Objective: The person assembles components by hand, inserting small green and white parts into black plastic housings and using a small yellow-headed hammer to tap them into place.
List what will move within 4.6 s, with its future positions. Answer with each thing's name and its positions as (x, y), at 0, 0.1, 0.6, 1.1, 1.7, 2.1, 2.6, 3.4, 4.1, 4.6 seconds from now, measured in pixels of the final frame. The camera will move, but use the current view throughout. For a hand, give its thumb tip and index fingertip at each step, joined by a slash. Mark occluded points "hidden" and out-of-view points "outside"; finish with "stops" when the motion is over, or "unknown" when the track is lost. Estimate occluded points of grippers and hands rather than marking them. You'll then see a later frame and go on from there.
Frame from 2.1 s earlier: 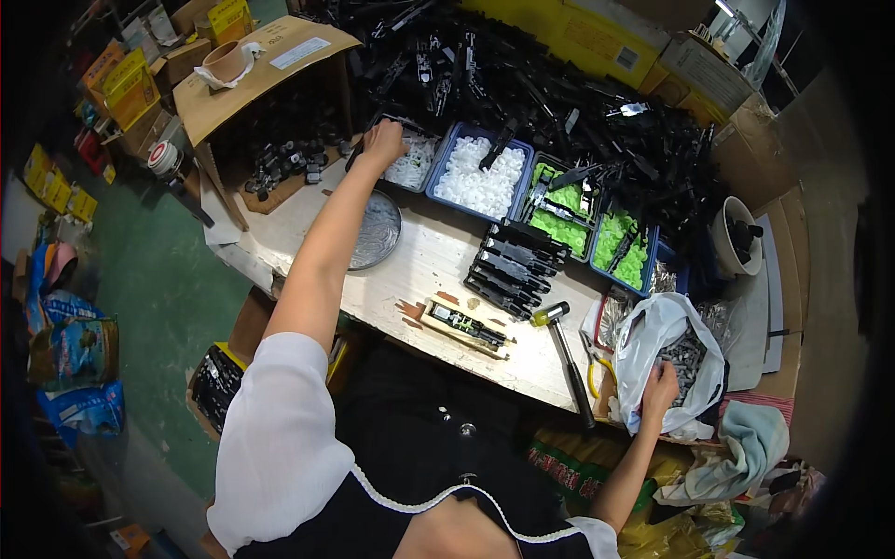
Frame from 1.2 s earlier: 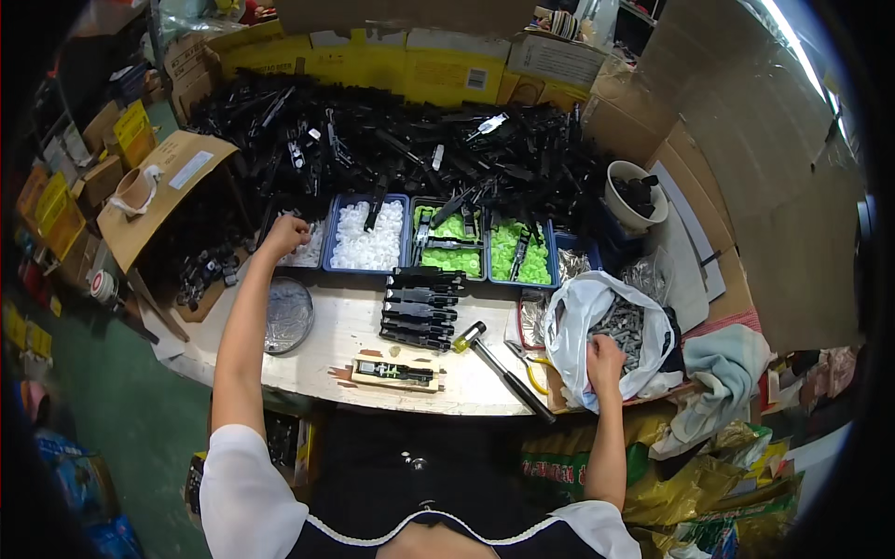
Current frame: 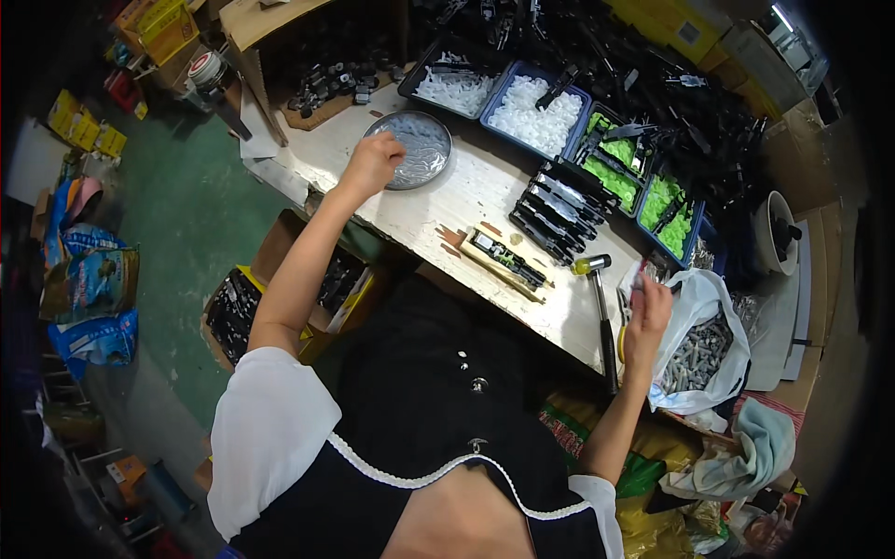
small translucent white plastic pin: (401, 150) (406, 140) (429, 121) (486, 171) (521, 214) (527, 233) (511, 250) (506, 256) (508, 261) hidden
small grey plastic tube: (643, 275) (624, 282) (613, 277) (548, 238) (547, 229) (547, 242) (539, 264) (527, 267) stops
left hand: (397, 156)/(402, 151) (399, 145)/(405, 141) (421, 131)/(427, 126) (473, 166)/(479, 158) (515, 214)/(522, 206) (518, 230)/(528, 224) (508, 254)/(518, 242) (503, 264)/(510, 249) (501, 265)/(498, 262) (501, 260)/(499, 256)
right hand: (640, 293)/(645, 279) (627, 293)/(632, 281) (615, 292)/(620, 282) (555, 255)/(560, 244) (550, 247)/(553, 237) (549, 251)/(547, 244) (553, 277)/(551, 272) (539, 276)/(539, 276) (534, 278)/(544, 285) (531, 272)/(544, 279)

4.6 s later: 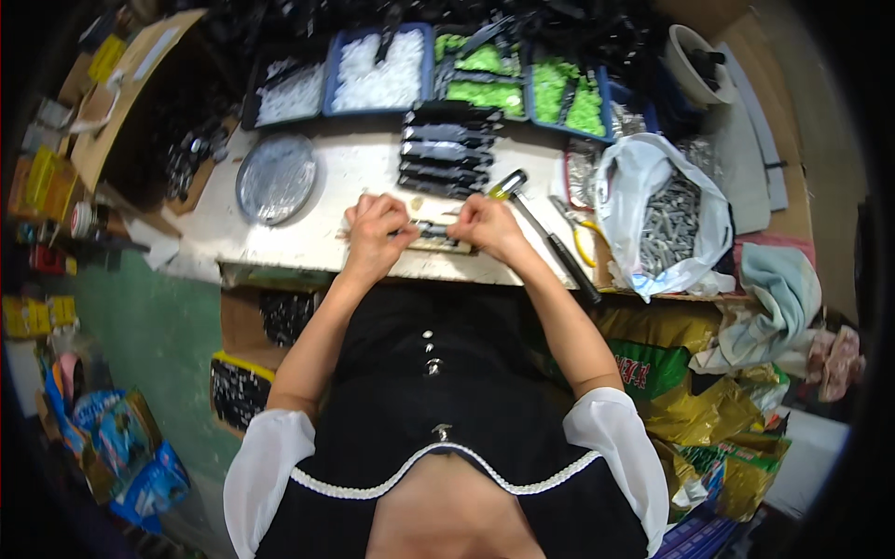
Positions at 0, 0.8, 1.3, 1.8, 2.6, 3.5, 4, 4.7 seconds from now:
yellow-headed hammer: (548, 238) (548, 238) (548, 238) (548, 238) (553, 245) (495, 279) (486, 258) (471, 207)
black plastic housing cover: (569, 95) (583, 74) (474, 203) (400, 230) (425, 227) stops
left hand: (415, 235)/(410, 233) (412, 241)/(409, 239) (396, 236)/(395, 212) (381, 242)/(379, 214) (390, 241)/(415, 228) (397, 243)/(424, 229) (384, 227)/(417, 190) (416, 263)/(427, 241)
right hand: (452, 230)/(468, 230) (577, 84)/(583, 78) (471, 214)/(472, 191) (403, 240)/(397, 219) (539, 229)/(537, 212) (471, 249)/(483, 247) (459, 235)/(456, 221) (434, 187)/(436, 184)

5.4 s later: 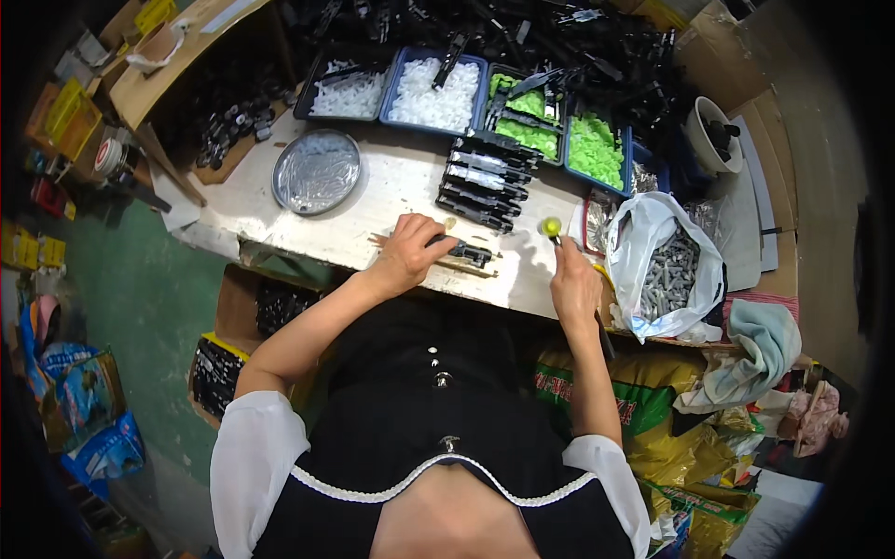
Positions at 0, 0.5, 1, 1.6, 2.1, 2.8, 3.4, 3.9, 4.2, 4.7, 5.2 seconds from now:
black plastic housing with green insert: (460, 253) (507, 149) stops
black plastic housing cover: (460, 249) (507, 145) stops
black plastic housing: (449, 61) (449, 61) (449, 61) (466, 63) (476, 147) (443, 248) (456, 246) (481, 245) (497, 241) stops
small black and silver metal part: hidden hidden hidden hidden (260, 126) (334, 202) (417, 234) (423, 236) (415, 238) stops
left hand: (437, 250)/(451, 238) (482, 160)/(504, 155) (346, 163)/(347, 151) (263, 192)/(261, 185) (274, 137)/(269, 126) (330, 211)/(327, 195) (415, 233)/(414, 225) (412, 231)/(410, 220) (405, 227)/(404, 209) (445, 111)/(441, 91) (440, 95)/(440, 89)
right hand: (558, 250)/(561, 239) (567, 234)/(564, 216) (543, 92)/(531, 83) (463, 52)/(480, 47) (492, 162)/(492, 152) (441, 248)/(435, 227) (461, 247)/(459, 241) (468, 245)/(468, 239) (591, 231)/(589, 223) (600, 227)/(598, 227) (607, 223)/(603, 218)

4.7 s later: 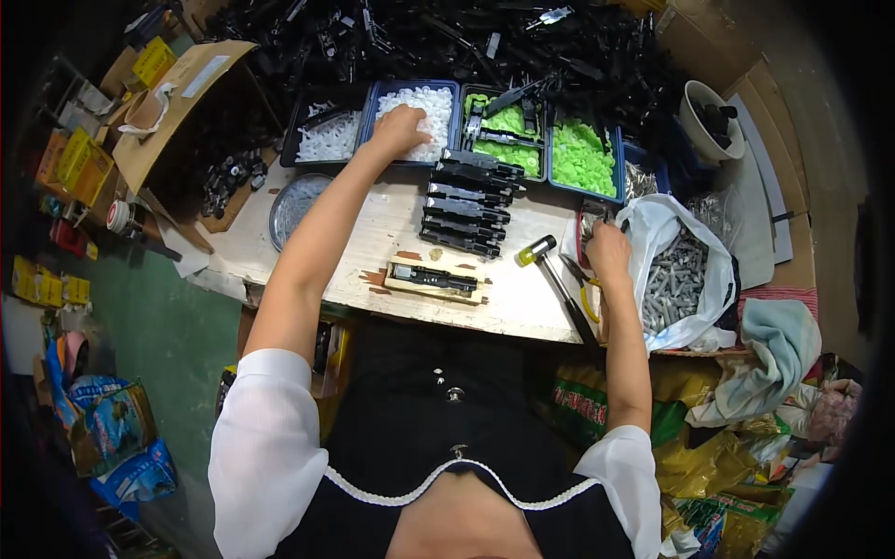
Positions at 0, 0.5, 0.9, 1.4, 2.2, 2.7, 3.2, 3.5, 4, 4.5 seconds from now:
small white plastic cap: hidden (414, 120) (419, 198) (461, 275) (456, 283) (443, 265) (441, 271) (455, 277) (459, 297) (459, 271)
small thin metal spring: hidden hidden (601, 219) (494, 263) (460, 272) (464, 262) (467, 270) (469, 274) hidden hidden
left hand: (426, 140)/(420, 120) (417, 126)/(416, 120) (408, 196)/(415, 186) (455, 279)/(460, 265) (454, 287)/(456, 267) (441, 273)/(449, 255) (440, 277)/(447, 263) (448, 282)/(456, 271) (451, 303)/(459, 295) (454, 281)/(461, 271)
right hand: (599, 238)/(598, 237) (605, 233)/(600, 227) (607, 231)/(604, 224) (506, 256)/(504, 253) (465, 267)/(463, 267) (495, 270)/(495, 260) (532, 282)/(526, 270) (488, 277)/(490, 273) (462, 296)/(463, 296) (462, 271)/(465, 271)

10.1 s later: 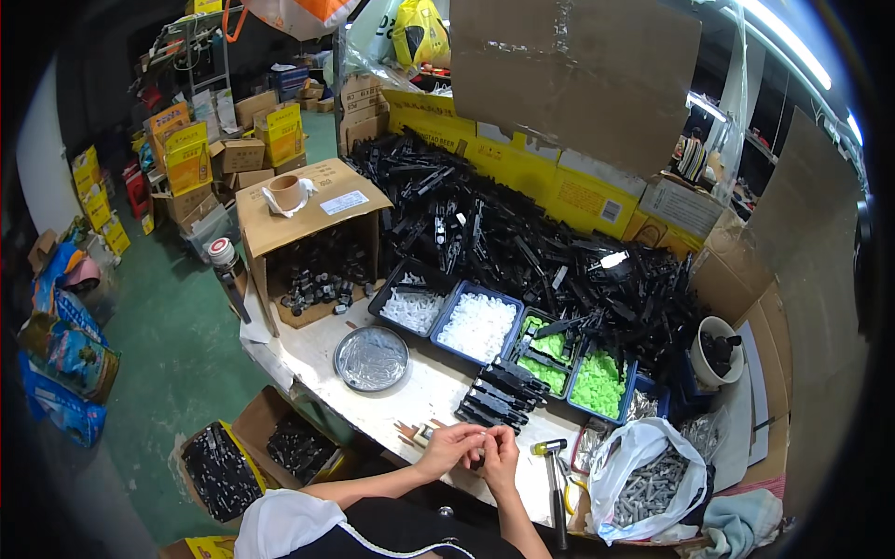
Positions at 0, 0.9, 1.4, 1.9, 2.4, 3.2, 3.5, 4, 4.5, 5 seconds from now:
small white plastic cap: (484, 435) (480, 436) (481, 434) (444, 429) (442, 436) (443, 438) (442, 438) (440, 437) hidden hidden
left hand: (480, 437)/(486, 433) (474, 440)/(482, 432) (477, 438)/(481, 436) (440, 431)/(443, 428) (439, 438)/(446, 432) (438, 444)/(440, 434) (439, 444)/(440, 434) (438, 444)/(443, 433) (442, 443)/(440, 432) (440, 436)/(440, 422)
right hand: (487, 436)/(488, 436) (483, 435)/(484, 437) (486, 436)/(486, 435) (460, 446)/(462, 442) (452, 441)/(452, 437) (450, 448)/(451, 446) (447, 446)/(451, 446) (449, 443)/(453, 441) (473, 448)/(473, 442) (525, 466)/(527, 456)

